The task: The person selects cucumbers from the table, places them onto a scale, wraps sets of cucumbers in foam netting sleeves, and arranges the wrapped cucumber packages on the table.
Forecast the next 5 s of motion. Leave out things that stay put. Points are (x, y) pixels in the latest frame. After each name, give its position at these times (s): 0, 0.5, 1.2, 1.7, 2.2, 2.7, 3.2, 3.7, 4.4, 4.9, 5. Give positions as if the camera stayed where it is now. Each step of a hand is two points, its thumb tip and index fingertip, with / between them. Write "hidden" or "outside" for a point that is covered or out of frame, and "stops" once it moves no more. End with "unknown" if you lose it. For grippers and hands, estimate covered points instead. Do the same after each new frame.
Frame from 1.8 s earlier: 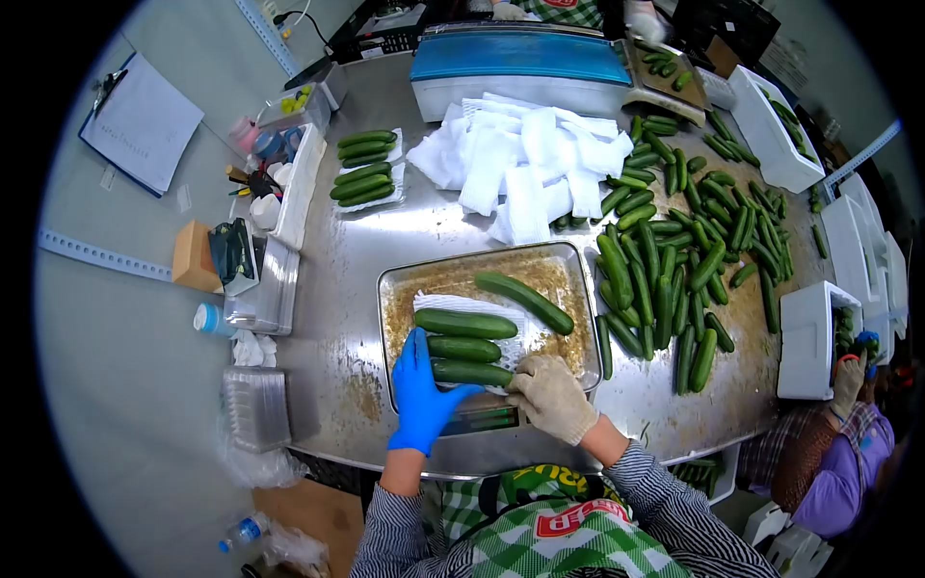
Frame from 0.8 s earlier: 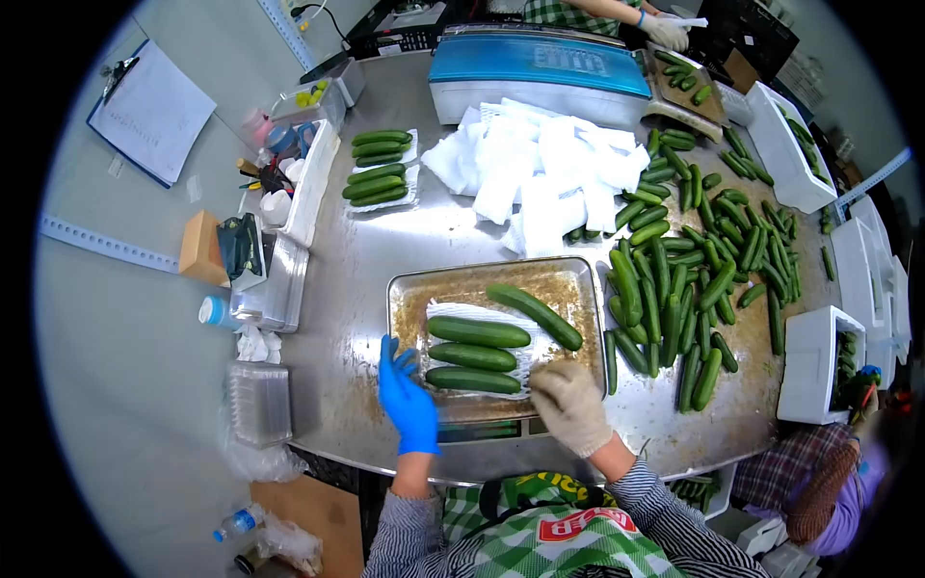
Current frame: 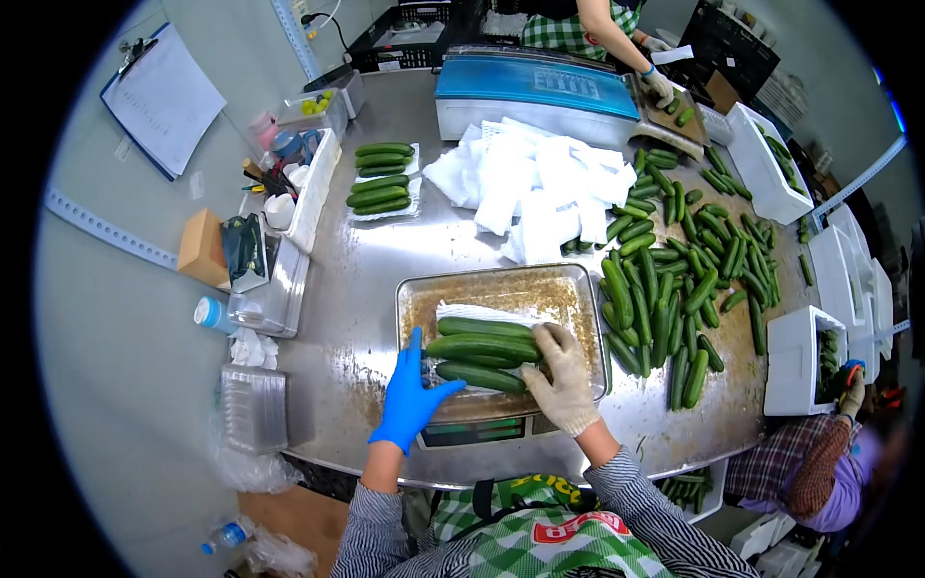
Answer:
bundle of cucumbers on white foam netting: (481, 360) (482, 356) (482, 351) (484, 348) (474, 348) (475, 354) (473, 356) (470, 355) (480, 359) (457, 331) (435, 302)
long curved cucumber: (484, 345) (487, 351) (486, 353) (489, 352) (482, 354) (482, 359) (481, 358) (479, 355) (482, 355) (460, 328) (438, 297)
left hand: (459, 387)/(414, 328) (442, 366)/(430, 345) (447, 357)/(427, 324) (473, 390)/(433, 314) (460, 318)/(469, 302) (462, 323)/(457, 315) (457, 315)/(451, 314) (461, 381)/(429, 326) (463, 395)/(436, 315) (451, 371)/(410, 296) (434, 344)/(386, 270)
right hand: (528, 368)/(540, 327) (525, 363)/(542, 339) (526, 352)/(547, 320) (523, 345)/(546, 309) (497, 383)/(500, 313) (506, 382)/(500, 316) (503, 383)/(500, 316) (501, 387)/(494, 315) (530, 344)/(540, 322) (500, 305)/(511, 282) (475, 268)/(486, 249)

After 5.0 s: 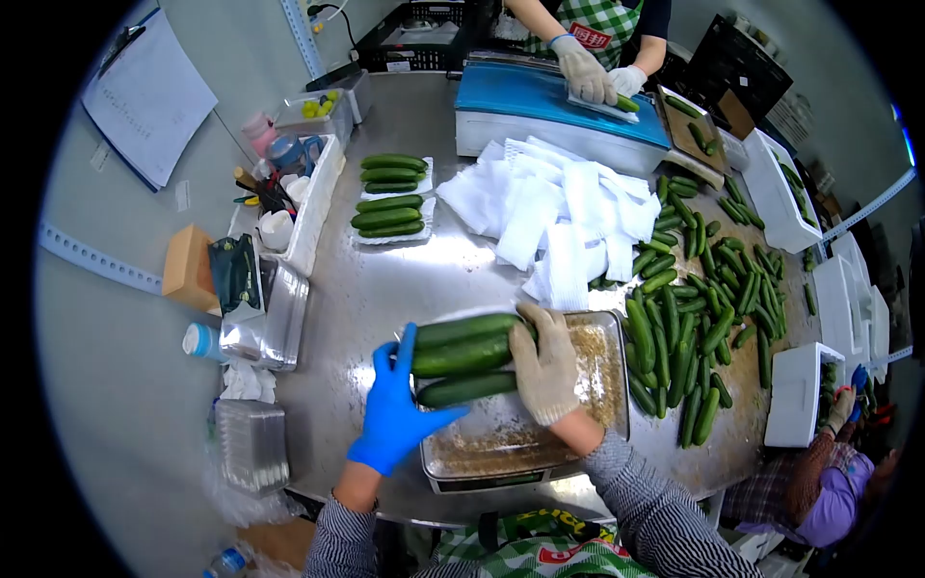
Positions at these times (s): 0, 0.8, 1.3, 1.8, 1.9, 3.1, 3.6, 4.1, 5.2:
bundle of cucumbers on white foam netting: (464, 361) (388, 268) stops
long curved cucumber: (467, 354) (390, 261) stops
white foam netting sleeve: hidden (560, 259) (565, 263) (648, 257) (653, 309) (714, 370) (703, 373) (610, 381) (612, 491)
left hand: (465, 409)/(408, 324) (371, 296)/(358, 242) (358, 282)/(358, 268) (594, 299)/(563, 250) (647, 323)/(624, 306) (719, 337)/(711, 347) (697, 346)/(692, 360) (599, 372)/(595, 374) (593, 476)/(594, 470)
right hand: (515, 330)/(525, 305) (424, 270)/(436, 253) (570, 279)/(589, 266) (668, 294)/(654, 279) (685, 349)/(678, 327) (749, 358)/(746, 330) (731, 229)/(736, 224) (727, 220)/(729, 213) (755, 315)/(758, 309)

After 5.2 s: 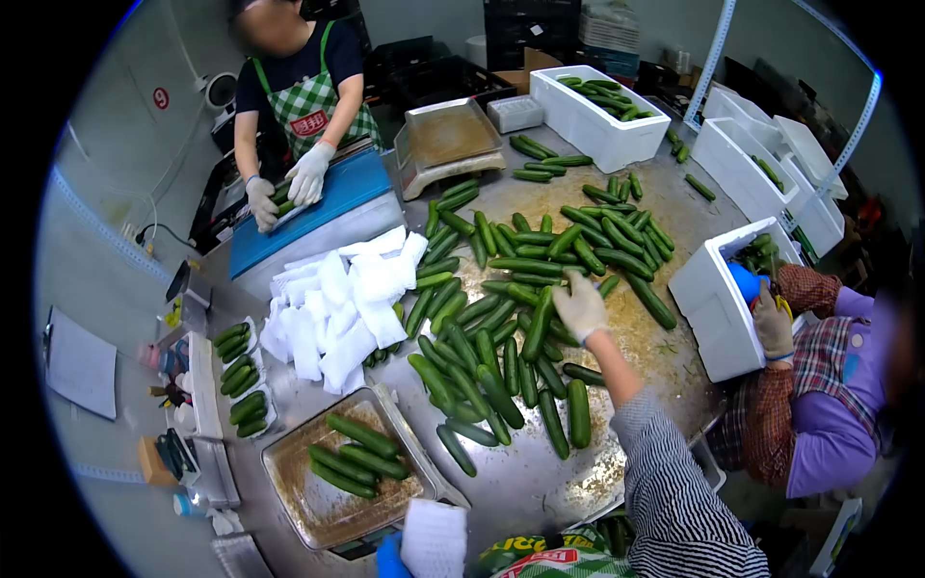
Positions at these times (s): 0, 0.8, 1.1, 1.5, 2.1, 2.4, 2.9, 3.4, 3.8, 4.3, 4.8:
white foam netting sleeve: (434, 539) (485, 559) (472, 570) outside outside outside outside outside (366, 543) outside (368, 509)
clear plastic tray: hidden hidden hidden hidden hidden hidden hidden hidden hidden (238, 557) outside
plump green cucumber: hidden (554, 283) (484, 442) (404, 503) (340, 508) stops
slender green cucumber: (343, 481) (343, 481) (343, 481) (343, 481) (343, 481) (333, 477) (372, 445) hidden hidden hidden hidden
left hand: (387, 532)/(412, 523) (475, 559)/(476, 539) (460, 573)/(461, 556) outside outside outside outside outside (288, 571)/(287, 568) (243, 571)/(244, 573) (232, 568)/(229, 566)
right hand: (557, 287)/(569, 272) (571, 295)/(559, 289) (496, 442)/(479, 454) (405, 534)/(404, 511) (367, 516)/(362, 504) (342, 506)/(337, 490) (359, 465)/(349, 458) (447, 404)/(467, 368) (361, 538)/(367, 534) (341, 577)/(348, 565) (370, 519)/(378, 496)

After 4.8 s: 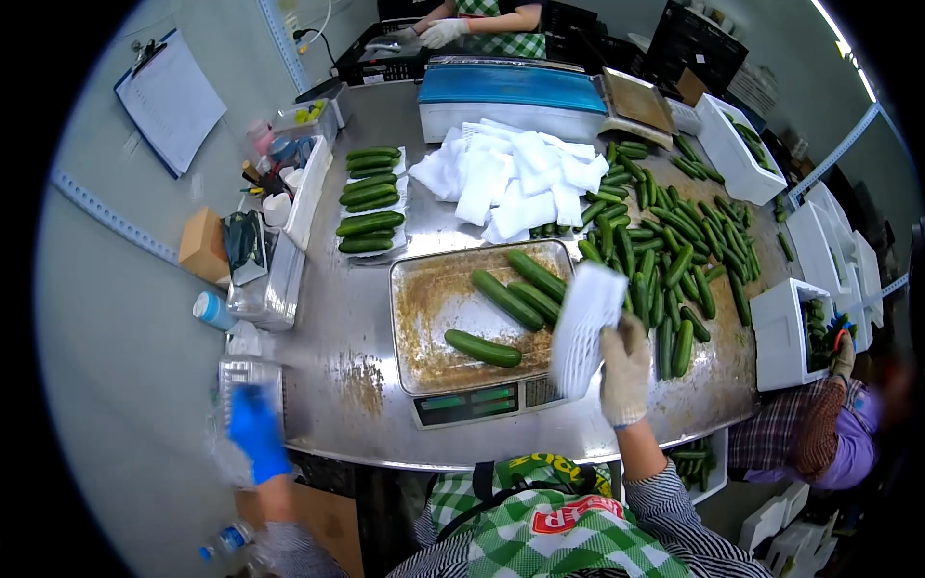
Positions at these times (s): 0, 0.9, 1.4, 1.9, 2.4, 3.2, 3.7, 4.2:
white foam netting sleeve: (584, 329) (513, 368) (515, 467) (478, 467) (457, 449) (425, 431) (456, 337) (463, 335)
clear plastic tray: (249, 412) (509, 391) (510, 477) (471, 479) (458, 464) (425, 442) (456, 349) (463, 348)
dark green cucumber: (538, 302) (538, 302) (538, 302) (538, 302) (542, 293) (502, 298) (518, 286) (474, 314)
slender green cucumber: (507, 299) (507, 299) (507, 299) (507, 299) (507, 299) (484, 312) (509, 299) (486, 341)
plump green cucumber: (483, 348) (483, 348) (483, 348) (476, 345) (485, 328) (474, 331) (503, 306) (461, 342)
left hand: (264, 396)/(259, 393) (497, 424)/(506, 403) (491, 496)/(513, 481) (455, 499)/(476, 488) (441, 483)/(454, 468) (414, 466)/(423, 452) (445, 371)/(454, 358) (449, 369)/(461, 357)
right hand: (594, 336)/(596, 320) (535, 420)/(522, 386) (487, 432)/(483, 415) (479, 363)/(489, 337) (547, 313)/(561, 289) (481, 359)/(505, 296) (505, 339)/(525, 265) (489, 328)/(485, 306)

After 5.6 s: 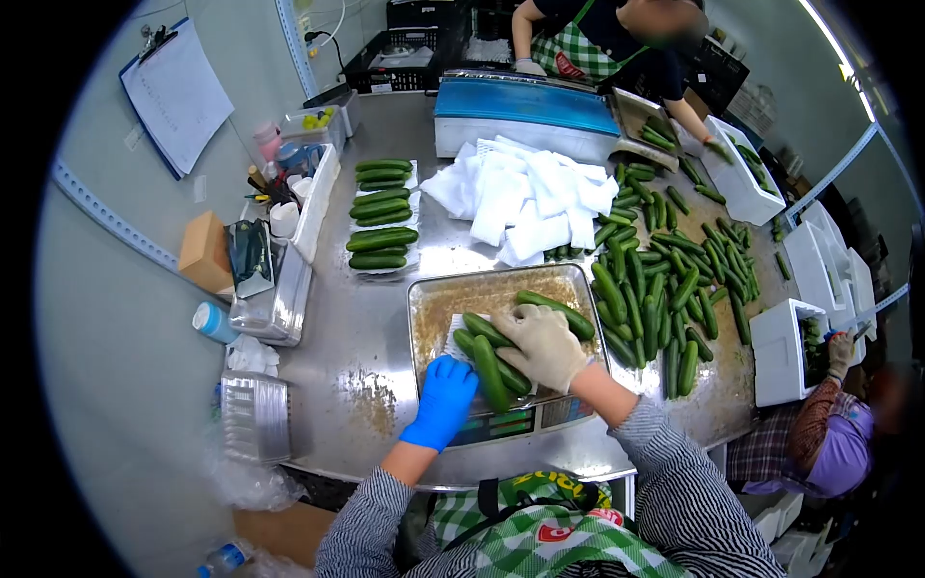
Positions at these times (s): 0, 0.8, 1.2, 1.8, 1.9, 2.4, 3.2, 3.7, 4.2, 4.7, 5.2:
white foam netting sleeve: (484, 361) (476, 347) (482, 347) (485, 334) (487, 333) (485, 331) (489, 332) (487, 331) (487, 332) (490, 332) (520, 322)
clear plastic tray: (484, 374) (474, 362) (480, 360) (486, 344) (488, 344) (485, 340) (489, 340) (486, 339) (485, 340) (483, 343) (507, 329)
long green cucumber: (558, 312) (558, 312) (558, 312) (558, 312) (558, 305) (488, 323) (490, 331) (493, 333) (493, 330) (500, 331) (555, 320)
dark green cucumber: (490, 334) (474, 325) (474, 325) (474, 325) (474, 325) (474, 325) (485, 317) (487, 319) (486, 319) (490, 321) (532, 310)
slender green cucumber: (499, 367) (478, 348) (478, 348) (478, 348) (478, 348) (478, 348) (491, 345) (492, 347) (494, 348) (497, 351) (537, 343)
plump green cucumber: (490, 374) (483, 375) (481, 372) (486, 358) (486, 358) (486, 358) (498, 356) (495, 356) (494, 357) (503, 359) (545, 358)
left hand: (469, 390)/(471, 382) (470, 393)/(468, 391) (476, 382)/(437, 337) (486, 371)/(436, 333) (489, 365)/(434, 325) (481, 358)/(429, 318) (466, 351)/(445, 325) (472, 354)/(447, 329) (453, 358)/(433, 326) (476, 356)/(438, 321) (504, 340)/(459, 292)
right hand: (501, 354)/(505, 321) (518, 388)/(515, 361) (513, 388)/(526, 360) (561, 360)/(565, 332) (582, 321)/(588, 292) (525, 324)/(522, 295) (535, 318)/(540, 294) (534, 318)/(539, 302) (532, 341)/(539, 301) (531, 312)/(539, 297) (572, 300)/(547, 296)

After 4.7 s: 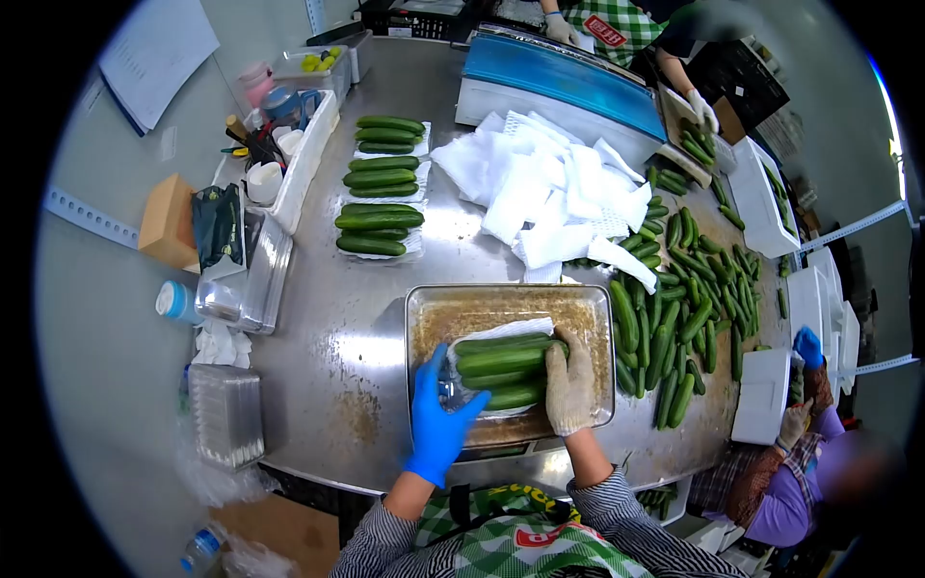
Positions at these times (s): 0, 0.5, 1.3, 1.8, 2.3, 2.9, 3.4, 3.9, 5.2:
white foam netting sleeve: (503, 367) (535, 353) (313, 303) (346, 302) (345, 302) (370, 259) (390, 226) hidden hidden
clear plastic tray: (493, 379) (526, 373) (311, 311) (344, 308) (344, 310) (367, 264) (386, 231) hidden hidden
long green cucumber: (510, 358) (572, 352) (326, 281) (354, 286) (341, 294) (361, 250) (378, 216) hidden hidden
dark green cucumber: (500, 344) (547, 336) (313, 275) hidden hidden hidden hidden hidden hidden
slender green cucumber: (503, 379) (547, 373) (328, 303) (357, 303) (340, 312) (363, 266) (382, 231) hidden hidden
plump green cucumber: (512, 396) (556, 397) (333, 320) (360, 316) (347, 323) (366, 277) (382, 241) hidden hidden
left hand: (484, 395)/(443, 346) (528, 402)/(484, 343) (278, 331)/(263, 305) (315, 324)/(303, 302) (329, 322)/(320, 317) (378, 312)/(350, 260) (384, 253)/(360, 196) (456, 181)/(449, 141) (708, 374)/(696, 366)
right hand: (551, 350)/(562, 329) (598, 341)/(569, 328) (340, 252)/(352, 250) (346, 270)/(372, 262) (352, 327)/(330, 271) (368, 283)/(366, 238) (588, 367)/(596, 350) (634, 398)/(639, 390) (715, 365)/(713, 359)

